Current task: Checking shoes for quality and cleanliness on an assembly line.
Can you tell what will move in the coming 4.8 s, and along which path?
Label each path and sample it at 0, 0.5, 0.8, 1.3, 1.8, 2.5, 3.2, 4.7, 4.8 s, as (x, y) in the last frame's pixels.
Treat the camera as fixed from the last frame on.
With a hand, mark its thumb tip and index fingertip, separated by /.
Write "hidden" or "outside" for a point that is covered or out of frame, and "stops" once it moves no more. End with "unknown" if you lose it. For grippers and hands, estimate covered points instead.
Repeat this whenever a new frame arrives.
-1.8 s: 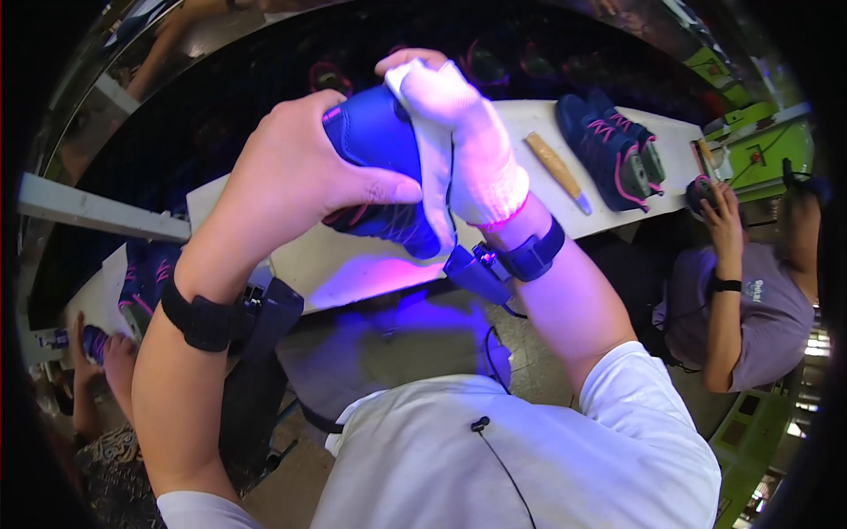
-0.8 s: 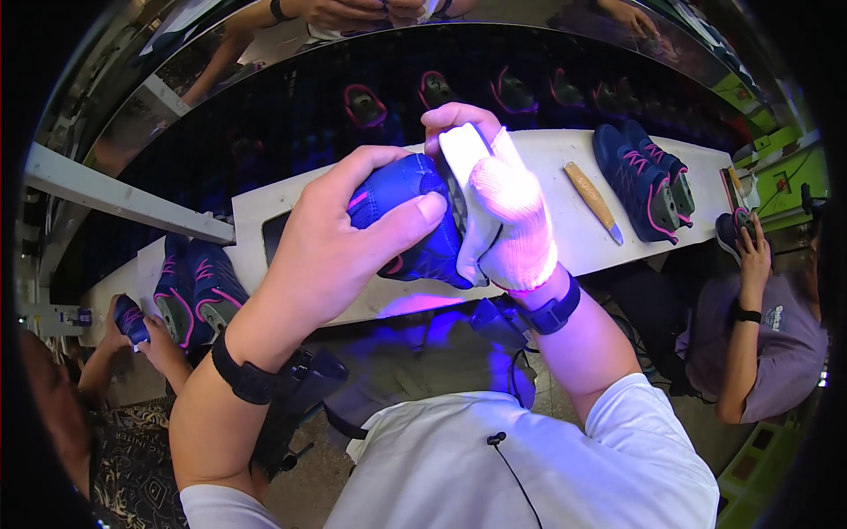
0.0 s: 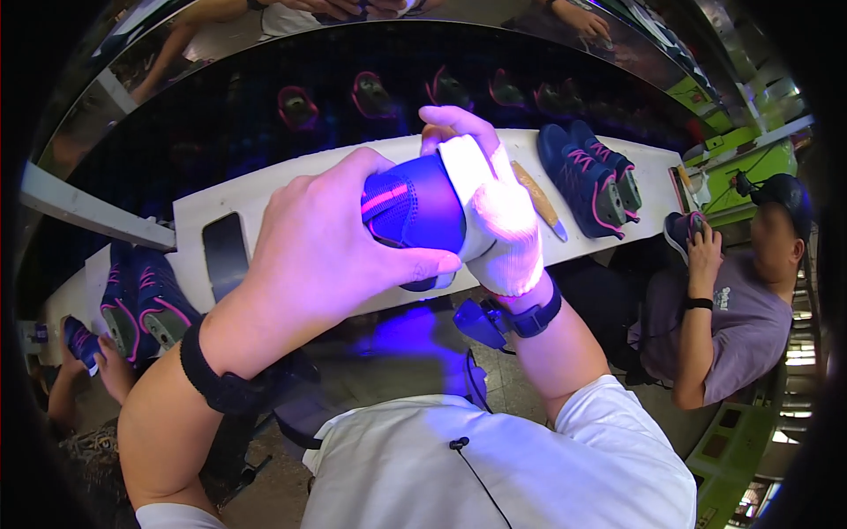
navy shoe upper with pink trim: (413, 212) (494, 240) (497, 239) (409, 174) (493, 318) (438, 332) (335, 343) (348, 292) (355, 274)
white shoe sole: (466, 179) (529, 217) (521, 209) (458, 153) (524, 281) (477, 305) (357, 388) (372, 341) (375, 342)
left hand: (446, 273)/(387, 193) (491, 309)/(455, 223) (488, 301)/(455, 218) (430, 197)/(386, 155) (481, 335)/(466, 292) (455, 424)/(453, 365) (342, 417)/(294, 373) (311, 355)/(269, 265) (279, 352)/(235, 245)
right hand: (463, 190)/(423, 116) (546, 168)/(485, 143) (523, 169)/(487, 151) (456, 195)/(427, 166) (596, 297)/(513, 229) (482, 413)/(477, 324) (366, 382)/(353, 341) (429, 301)/(421, 254) (458, 278)/(460, 223)

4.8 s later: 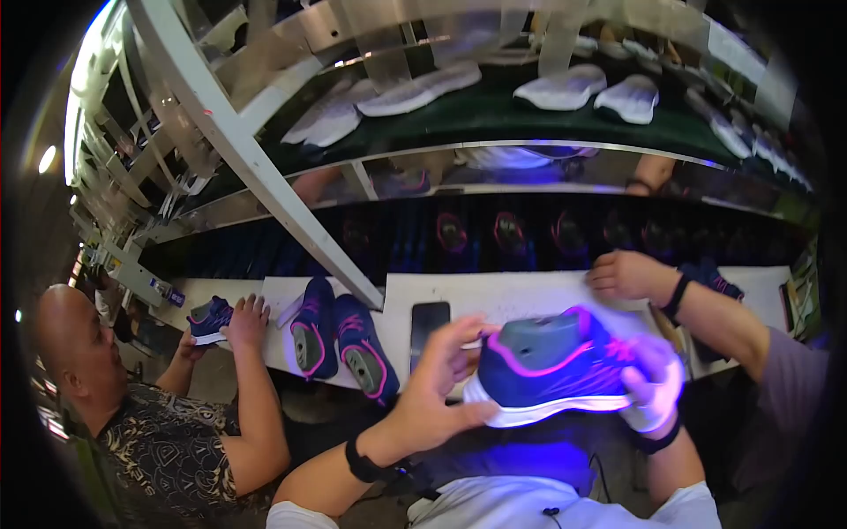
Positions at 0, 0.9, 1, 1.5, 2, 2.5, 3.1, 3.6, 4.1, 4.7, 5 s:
navy shoe upper with pink trim: (556, 364) (651, 8) hidden hidden hidden hidden hidden hidden hidden hidden hidden
navy shoe upper with pink trim: hidden hidden hidden (460, 271) (529, 332) (503, 332) (583, 380) (566, 391) (559, 408) (521, 397) (506, 399)
white shoe sole: (560, 89) (560, 89) (560, 89) (560, 89) (344, 128) (650, 325) (588, 432) (565, 449) (554, 473) (508, 454) (494, 456)
left hand: (493, 402)/(479, 327) (364, 241)/(338, 249) (366, 237)/(339, 241) (453, 263)/(456, 264) (517, 376)/(509, 335) (564, 322)/(550, 307) (572, 410)/(570, 395) (566, 462)/(539, 434) (557, 481)/(531, 461) (522, 452)/(513, 413) (500, 475)/(495, 418)
right hand: (612, 379)/(622, 341) (678, 5)/(683, 3) outside (497, 63)/(491, 46) (361, 170)/(384, 138) (682, 346)/(685, 334) (609, 447)/(633, 421) (569, 459)/(602, 429) (562, 472)/(580, 453) (534, 430)/(538, 418) (526, 431)/(527, 414)

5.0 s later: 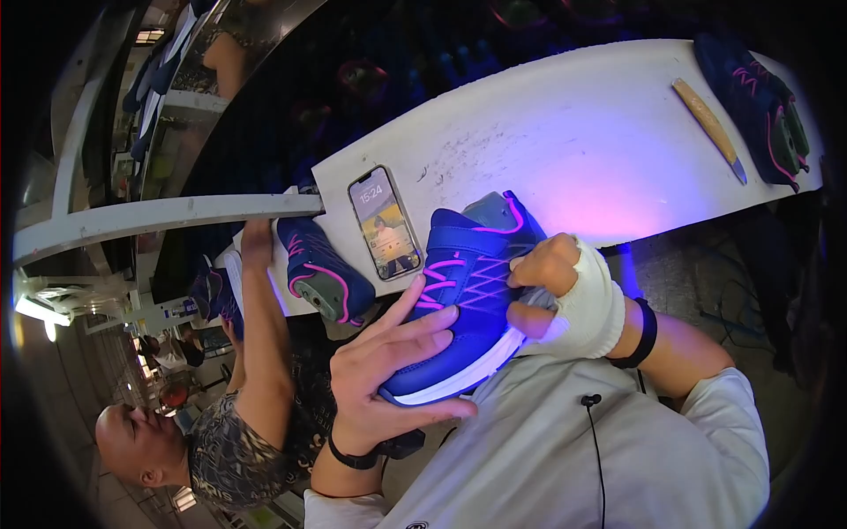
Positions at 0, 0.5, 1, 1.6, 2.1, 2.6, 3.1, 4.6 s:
navy shoe upper with pink trim: (466, 291) (449, 282) (514, 272) (591, 267) (639, 230) (473, 197) (453, 177) (487, 313)
white shoe sole: (479, 368) (469, 330) (556, 354) (609, 353) (666, 275) (583, 202) (530, 156) (512, 367)
left hand: (474, 412)/(443, 336) (453, 359)/(405, 270) (478, 348)/(479, 284) (612, 338)/(581, 315) (608, 289)/(606, 250) (525, 275)/(481, 98) (506, 234)/(452, 154) (505, 420)/(454, 330)
right hand: (518, 322)/(509, 302) (499, 296)/(504, 298) (540, 333)/(569, 268) (620, 413)/(656, 316) (674, 298)/(687, 234) (587, 234)/(570, 98) (552, 27)/(483, 49) (529, 333)/(515, 271)

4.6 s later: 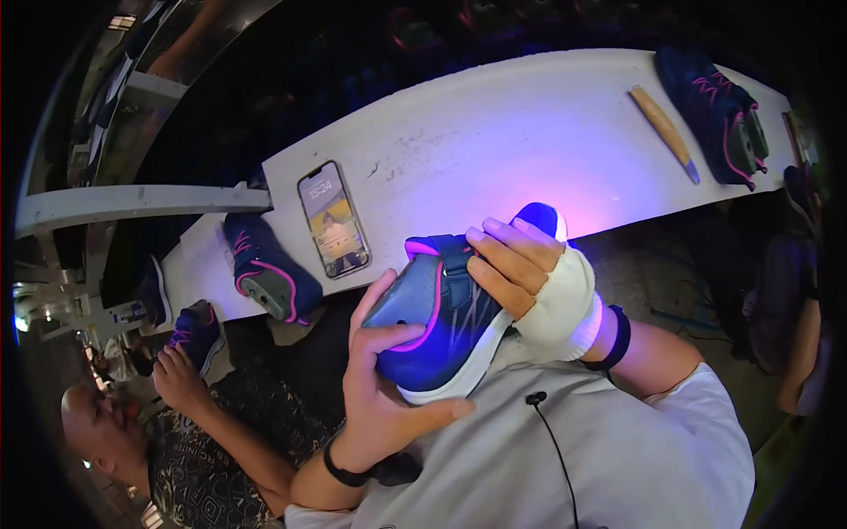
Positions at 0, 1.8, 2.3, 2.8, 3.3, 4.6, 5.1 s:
navy shoe upper with pink trim: hidden hidden hidden (234, 294) (493, 183) (516, 282) (514, 290)
white shoe sole: hidden hidden hidden (165, 9) (688, 205) (550, 372) (554, 389)
left hand: (477, 413)/(418, 322) (196, 171)/(200, 167) (224, 145)/(232, 146) (247, 338)/(239, 311) (455, 206)/(423, 173) (546, 406)/(491, 365) (516, 429)/(494, 367)

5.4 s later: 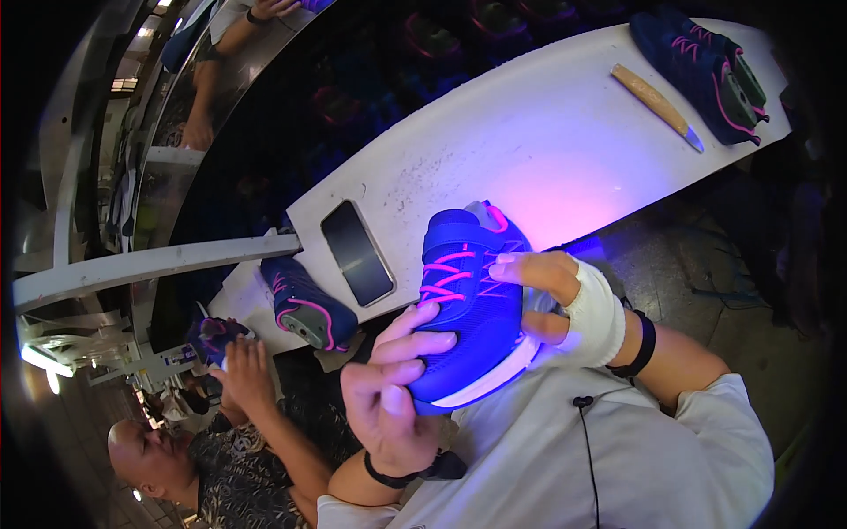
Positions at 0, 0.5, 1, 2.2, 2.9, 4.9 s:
navy shoe upper with pink trim: (470, 298) (454, 309) (428, 310) (554, 258) (605, 229) (612, 234)
white shoe sole: (496, 376) (475, 383) (450, 353) (590, 348) (629, 270) (634, 182)
left hand: (394, 393)/(407, 364) (482, 420)/(438, 363) (438, 391)/(402, 313) (607, 354)/(577, 327) (578, 289)/(568, 257) (607, 274)/(582, 216)
right hand: (510, 330)/(522, 308) (503, 351)/(501, 336) (487, 295)/(482, 288) (607, 399)/(620, 302) (662, 278)/(663, 229) (690, 203)/(573, 152)

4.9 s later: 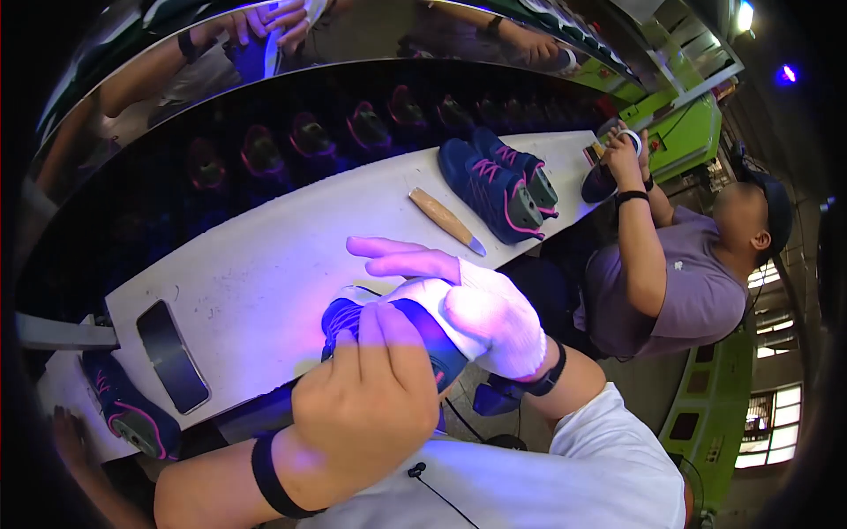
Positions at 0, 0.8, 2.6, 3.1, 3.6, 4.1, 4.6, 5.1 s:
navy shoe upper with pink trim: (410, 337) (267, 411) hidden hidden hidden hidden hidden hidden
white shoe sole: (426, 298) (307, 439) hidden hidden hidden hidden hidden hidden
navy shoe upper with pink trim: hidden hidden hidden hidden (49, 375) (237, 293) (273, 274) (278, 295)
left hand: (409, 366)/(383, 326) (300, 468)/(241, 431) (58, 326)/(45, 321) (64, 286)/(61, 291) (52, 395)/(56, 381) (224, 322)/(232, 300) (287, 328)/(264, 292) (335, 277)/(308, 246)
right hand: (470, 312)/(378, 279) (311, 450)/(284, 371) unknown

